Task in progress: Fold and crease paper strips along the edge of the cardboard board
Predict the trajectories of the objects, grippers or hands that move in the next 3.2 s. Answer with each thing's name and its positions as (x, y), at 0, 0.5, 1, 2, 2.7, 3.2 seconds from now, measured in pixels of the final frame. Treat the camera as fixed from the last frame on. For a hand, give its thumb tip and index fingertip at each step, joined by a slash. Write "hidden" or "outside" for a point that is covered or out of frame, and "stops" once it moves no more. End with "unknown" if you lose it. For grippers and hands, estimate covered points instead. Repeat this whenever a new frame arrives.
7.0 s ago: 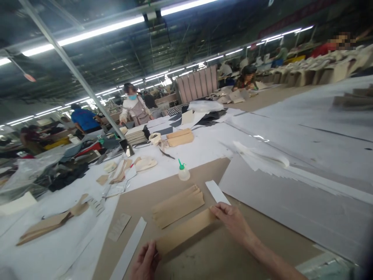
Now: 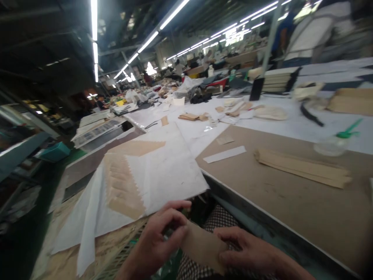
tan paper strip: (203, 247) (280, 212) (282, 208) (283, 211) (283, 211) (290, 214)
left hand: (185, 228)/(186, 231) (248, 187)/(245, 189) (257, 191)/(260, 189) (277, 228)/(284, 224) (280, 222)/(282, 218) (281, 217)/(274, 212)
right hand: (222, 264)/(218, 258) (326, 230)/(311, 216) (334, 232)/(316, 217) outside outside/(359, 260) outside

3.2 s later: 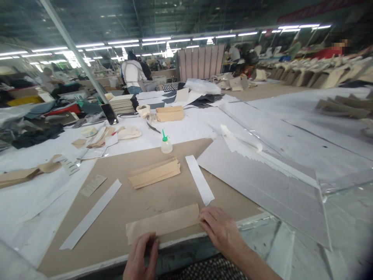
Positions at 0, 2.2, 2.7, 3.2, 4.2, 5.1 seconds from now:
white paper strip: (93, 214) outside (163, 236) (160, 225) (162, 223) (165, 221)
left hand: (155, 244)/(153, 237) (144, 271)/(142, 278) unknown
right hand: (202, 220)/(201, 224) outside (197, 221)/(201, 228) (194, 213)/(198, 216) (194, 211)/(196, 215) (190, 211)/(195, 212)

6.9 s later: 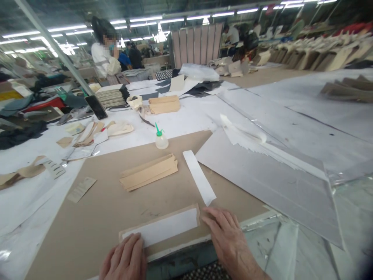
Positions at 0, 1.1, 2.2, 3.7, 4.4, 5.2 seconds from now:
left hand: (144, 251)/(148, 238) (187, 232)/(193, 217) (196, 228)/(195, 228) (186, 225)/(190, 222) (180, 222)/(184, 221) (180, 229)/(185, 226)
right hand: (215, 226)/(201, 219) (212, 231)/(199, 222) (211, 231)/(199, 222) (215, 231)/(199, 224) (217, 231)/(201, 225) (193, 215)/(199, 222)

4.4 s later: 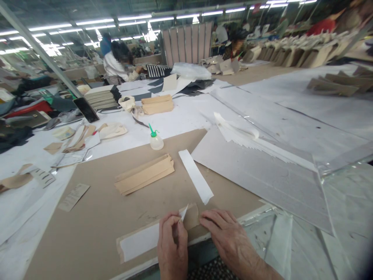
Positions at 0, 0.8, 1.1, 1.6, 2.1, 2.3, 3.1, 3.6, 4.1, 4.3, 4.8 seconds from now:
left hand: (178, 223)/(182, 222) (178, 230)/(183, 227) (178, 228)/(181, 225) (179, 227)/(181, 222) (186, 236)/(190, 223) (185, 238)/(190, 224) (185, 233)/(190, 223) (188, 231)/(189, 227) (184, 234)/(189, 224) (184, 235)/(190, 223) (185, 234)/(191, 221)
right hand: (216, 228)/(200, 224) (191, 215)/(198, 222) (193, 216)/(198, 219) (193, 217)/(198, 219) (194, 215)/(197, 211) (195, 215)/(197, 217) (209, 216)/(198, 206) (192, 209)/(197, 208) (195, 206)/(195, 205) (199, 209)/(197, 205) (203, 218)/(199, 211)

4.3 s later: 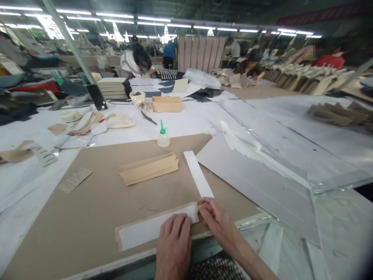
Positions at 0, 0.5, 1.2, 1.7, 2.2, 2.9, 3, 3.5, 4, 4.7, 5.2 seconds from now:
left hand: (186, 229)/(191, 219) (187, 229)/(193, 217) (186, 228)/(193, 217) (186, 229)/(193, 218) (187, 230)/(193, 218) (188, 229)/(193, 217) (187, 229)/(193, 217) (188, 229)/(193, 217) (188, 229)/(194, 217) (199, 245)/(200, 226) (193, 241)/(198, 229)
right hand: (202, 206)/(199, 203) (205, 216)/(201, 209) (205, 218)/(203, 221) (209, 213)/(198, 208) (210, 220)/(195, 215) (211, 221)/(194, 214) (211, 222)/(194, 213) (210, 222)/(193, 213) (207, 221)/(192, 213) (205, 223)/(193, 216) (203, 226)/(193, 223)

